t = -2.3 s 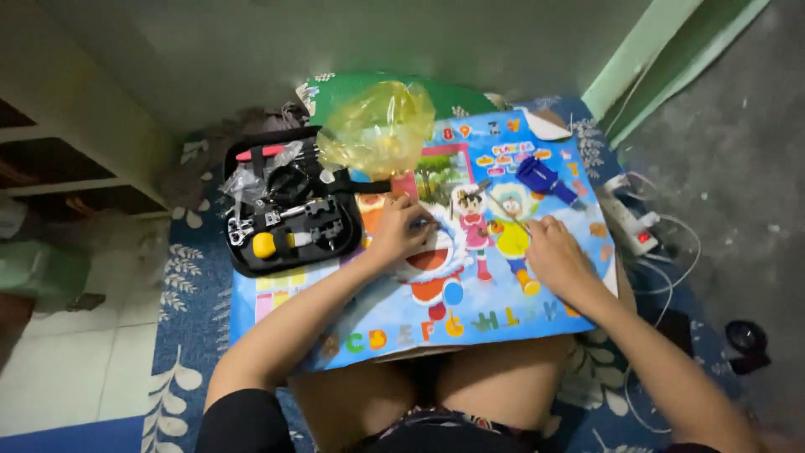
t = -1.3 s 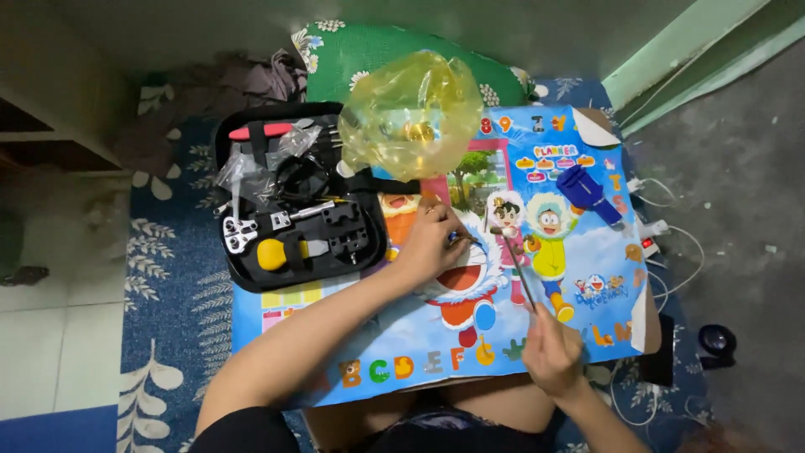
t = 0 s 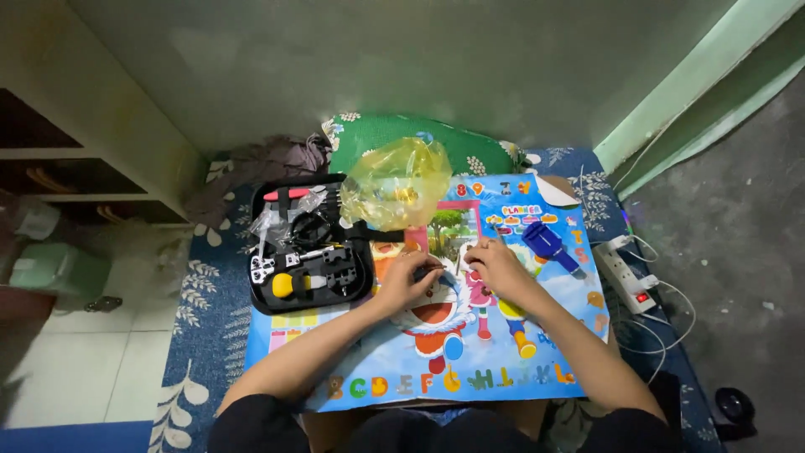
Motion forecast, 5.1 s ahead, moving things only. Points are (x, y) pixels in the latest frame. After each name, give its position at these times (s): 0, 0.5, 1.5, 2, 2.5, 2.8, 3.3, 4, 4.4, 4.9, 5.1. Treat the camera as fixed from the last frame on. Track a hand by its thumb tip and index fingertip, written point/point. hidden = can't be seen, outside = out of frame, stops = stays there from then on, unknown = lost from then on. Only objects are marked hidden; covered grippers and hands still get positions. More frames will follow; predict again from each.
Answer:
right hand: (472, 264)/(468, 264) (460, 264)/(454, 254) (450, 279)/(445, 270) (449, 278)/(448, 265) (450, 282)/(450, 276) stops

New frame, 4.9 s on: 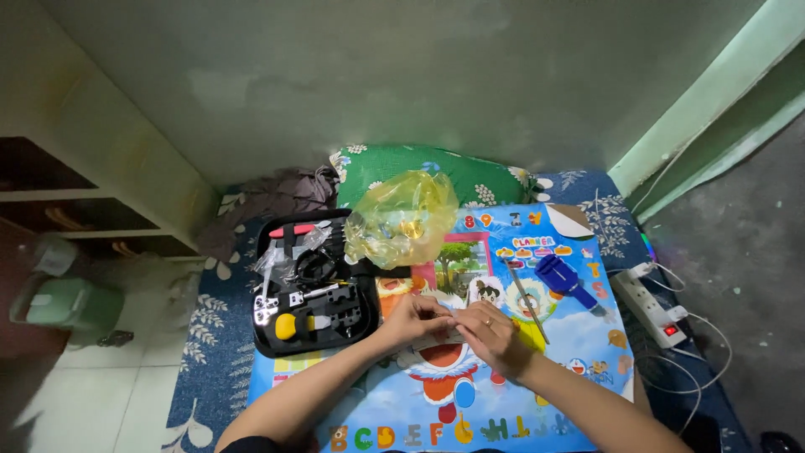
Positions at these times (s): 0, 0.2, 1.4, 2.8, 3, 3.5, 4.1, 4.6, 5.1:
gold metal watch band: (447, 322) (444, 321) (440, 318) (437, 327) (440, 328) (439, 328) (447, 333) (452, 344) (458, 326)
left hand: (454, 322)/(456, 320) (453, 321)/(455, 320) (451, 320)/(451, 316) (451, 328)/(452, 324) (451, 329)/(452, 325) (452, 330)/(453, 325) (464, 335)/(463, 328) (465, 352)/(467, 343) (475, 335)/(475, 327)
right hand: (456, 328)/(452, 319) (454, 327)/(451, 320) (452, 322)/(447, 318) (473, 311)/(476, 308) (479, 291)/(474, 272) (454, 301)/(446, 290) (488, 306)/(488, 295) (481, 339)/(481, 331) (486, 327)/(480, 321)

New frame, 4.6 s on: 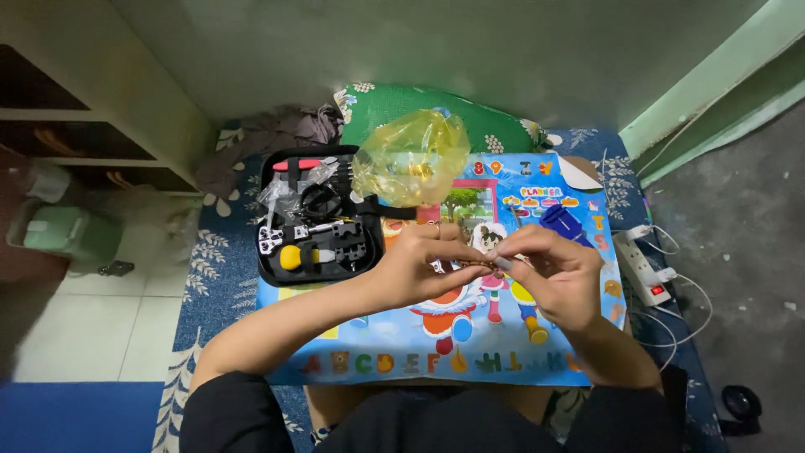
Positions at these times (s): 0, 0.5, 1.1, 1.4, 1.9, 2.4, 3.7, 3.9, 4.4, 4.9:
gold metal watch band: (472, 263) (480, 245) (474, 237) (472, 245) (446, 263) (437, 282) (492, 240) (449, 244) (450, 253) (453, 262)
left hand: (485, 270)/(488, 262) (497, 254)/(497, 247) (496, 249)/(494, 240) (492, 266)/(495, 240) (457, 273)/(458, 270) (441, 296)/(441, 292) (512, 236)/(508, 232) (465, 244)/(464, 239) (456, 254)/(453, 249) (462, 266)/(460, 259)
right hand: (500, 261)/(502, 252) (508, 248)/(503, 241) (495, 247)/(492, 239) (486, 250)/(485, 254) (522, 236)/(521, 220) (512, 261)/(511, 258) (478, 272)/(486, 268) (485, 267)/(487, 264) (472, 255)/(465, 251) (468, 258)/(461, 257)

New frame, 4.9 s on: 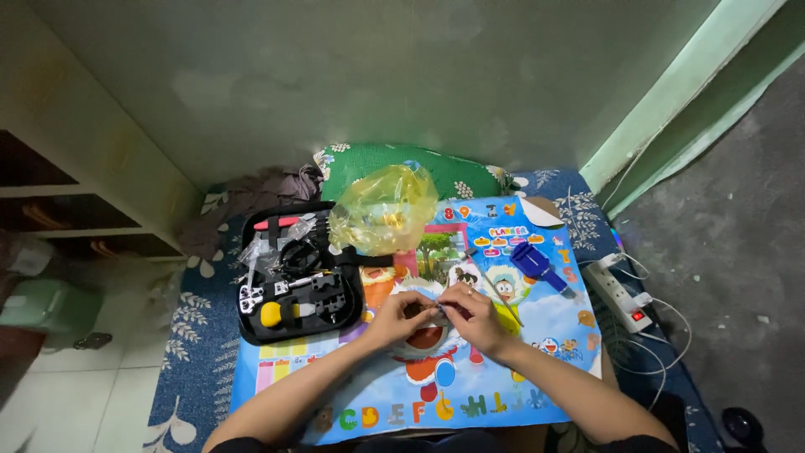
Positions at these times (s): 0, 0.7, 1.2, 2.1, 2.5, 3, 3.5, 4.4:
right hand: (444, 304)/(437, 303) (440, 309)/(432, 306) (436, 312)/(431, 310) (444, 304)/(439, 302) (437, 316)/(428, 305) (437, 315)/(430, 311) (445, 310)/(442, 309) (480, 270)/(476, 263)

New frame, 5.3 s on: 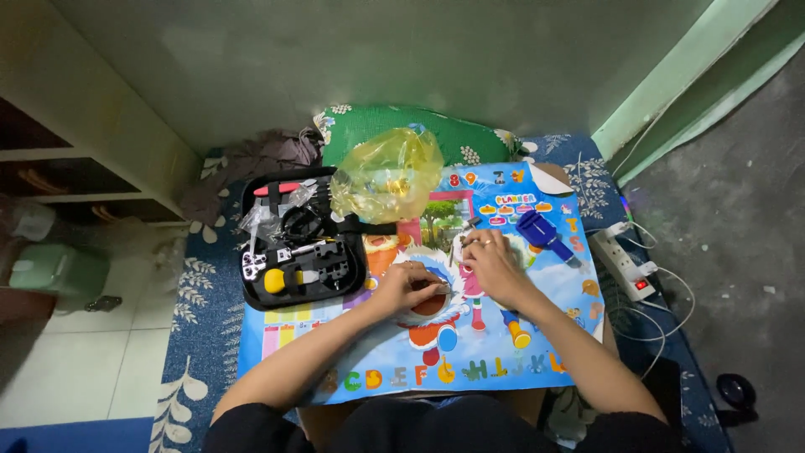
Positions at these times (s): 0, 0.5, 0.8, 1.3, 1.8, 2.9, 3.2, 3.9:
right hand: (467, 260)/(470, 264) (457, 268)/(446, 269) (456, 268)/(444, 268) (454, 271)/(448, 265) (449, 278)/(442, 277) stops

